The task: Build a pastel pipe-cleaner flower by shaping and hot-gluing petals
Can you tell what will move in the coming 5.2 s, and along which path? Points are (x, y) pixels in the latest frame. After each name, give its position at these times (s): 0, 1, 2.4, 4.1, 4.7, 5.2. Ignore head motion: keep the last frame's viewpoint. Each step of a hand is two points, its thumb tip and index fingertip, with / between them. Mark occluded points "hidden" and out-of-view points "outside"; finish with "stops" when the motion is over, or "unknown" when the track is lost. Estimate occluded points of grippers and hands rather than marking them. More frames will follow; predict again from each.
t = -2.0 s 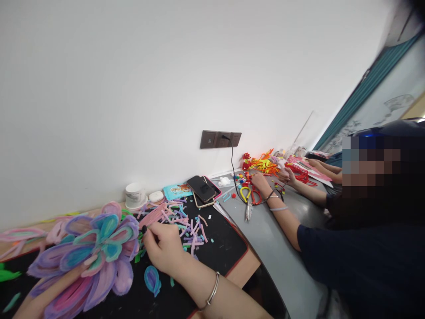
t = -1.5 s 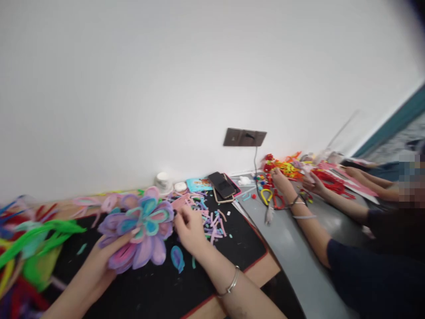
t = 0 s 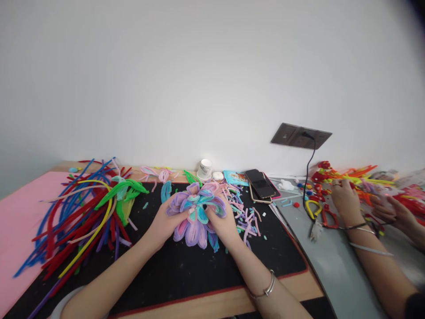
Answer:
pastel pipe-cleaner flower: (196, 213) (196, 211) (195, 211) (215, 185) (183, 198) (186, 204)
left hand: (195, 209)/(192, 199) (194, 207)/(193, 197) (193, 208)/(192, 198) (163, 184)/(189, 186) (159, 185)/(178, 190) (161, 186)/(172, 200)
right hand: (207, 208)/(206, 198) (210, 207)/(209, 203) (209, 208)/(207, 200) (220, 183)/(215, 189) (230, 189)/(226, 182) (215, 245)/(201, 227)

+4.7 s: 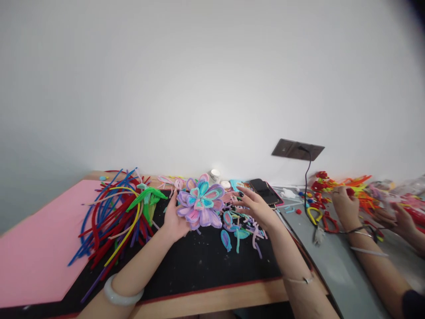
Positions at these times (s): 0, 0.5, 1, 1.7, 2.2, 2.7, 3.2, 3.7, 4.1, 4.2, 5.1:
pastel pipe-cleaner flower: (201, 202) (203, 207) (209, 227) (210, 230) (210, 237) (210, 239) (208, 237) (208, 237) (207, 235) (207, 234) (211, 219)
left hand: (180, 191)/(197, 195) (182, 192)/(194, 203) (199, 217)/(201, 216) (207, 228)/(213, 216) (207, 229)/(213, 221) (209, 230)/(216, 217) (207, 228)/(213, 220) (207, 228)/(212, 220) (207, 225)/(212, 218) (208, 223)/(212, 216) (207, 212)/(209, 207)
right hand: (241, 194)/(236, 189) (228, 245)/(214, 230) (241, 205)/(236, 200) (224, 197)/(223, 204) (223, 198)/(223, 203) (222, 200)/(228, 211) (225, 197)/(231, 211) (228, 198)/(236, 211) (229, 195)/(232, 207) (234, 193)/(236, 205) (230, 205)/(234, 212)

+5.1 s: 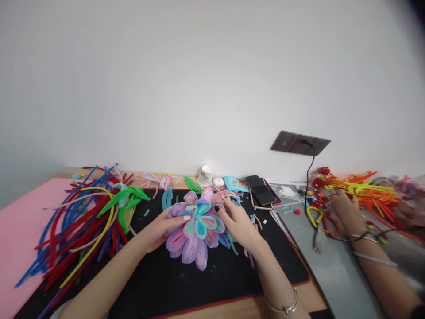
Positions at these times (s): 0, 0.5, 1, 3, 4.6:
pastel pipe-cleaner flower: (195, 227) (193, 229) (193, 232) (191, 213) (197, 209)
left hand: (190, 218)/(195, 211) (188, 218)/(193, 213) (190, 220)/(193, 214) (186, 208)/(189, 203) (182, 204)/(187, 208)

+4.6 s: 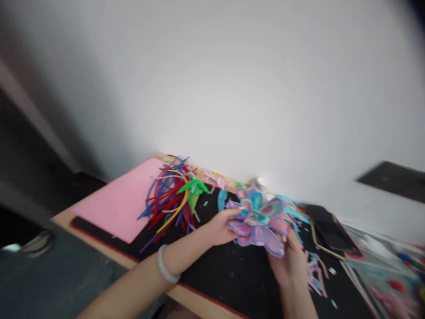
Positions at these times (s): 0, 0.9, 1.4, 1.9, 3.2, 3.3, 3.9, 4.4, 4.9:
pastel pipe-cleaner flower: (258, 219) (259, 221) (253, 213) (261, 220) (266, 223) (266, 224) (257, 217) (267, 230) (261, 222)
left hand: (243, 209)/(248, 214) (245, 211)/(249, 217) (246, 211)/(248, 211) (246, 228)/(253, 211) (252, 229)/(257, 225) (252, 230)/(256, 225) (256, 236)/(256, 226) (237, 216)/(253, 227) (239, 204)/(250, 219)

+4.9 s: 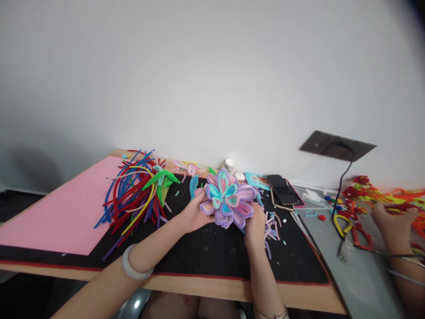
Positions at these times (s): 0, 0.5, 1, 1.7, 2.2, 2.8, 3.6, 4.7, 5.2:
pastel pipe-cleaner flower: (227, 198) (223, 196) (221, 194) (218, 193) (217, 188) (230, 193) hidden (213, 190) (216, 190)
clear plastic bag with cartoon label: hidden hidden hidden hidden (111, 209) (111, 209) (111, 209) outside (34, 156)
left hand: (207, 186)/(218, 197) (214, 191)/(223, 195) (213, 193)/(218, 195) (211, 191)/(219, 191) (204, 184)/(216, 186) (202, 183)/(222, 191) unknown
right hand: (250, 201)/(246, 212) (249, 200)/(243, 213) (251, 200)/(249, 216) (245, 199)/(246, 212) (241, 201)/(239, 211) (252, 199)/(251, 213) (174, 213)/(171, 205) outside unknown

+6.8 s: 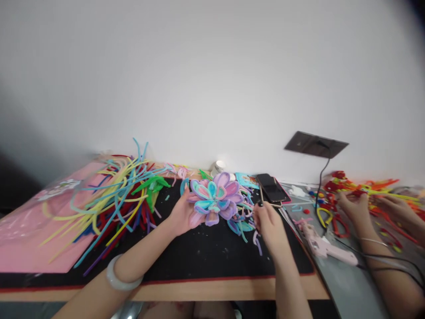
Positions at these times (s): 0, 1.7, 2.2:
pastel pipe-cleaner flower: (214, 197) (212, 209) (212, 208)
left hand: (190, 184)/(208, 192) (207, 203)/(211, 208) (206, 202)/(210, 208)
right hand: (257, 204)/(258, 215) (236, 203)/(237, 218) (240, 202)/(237, 217)

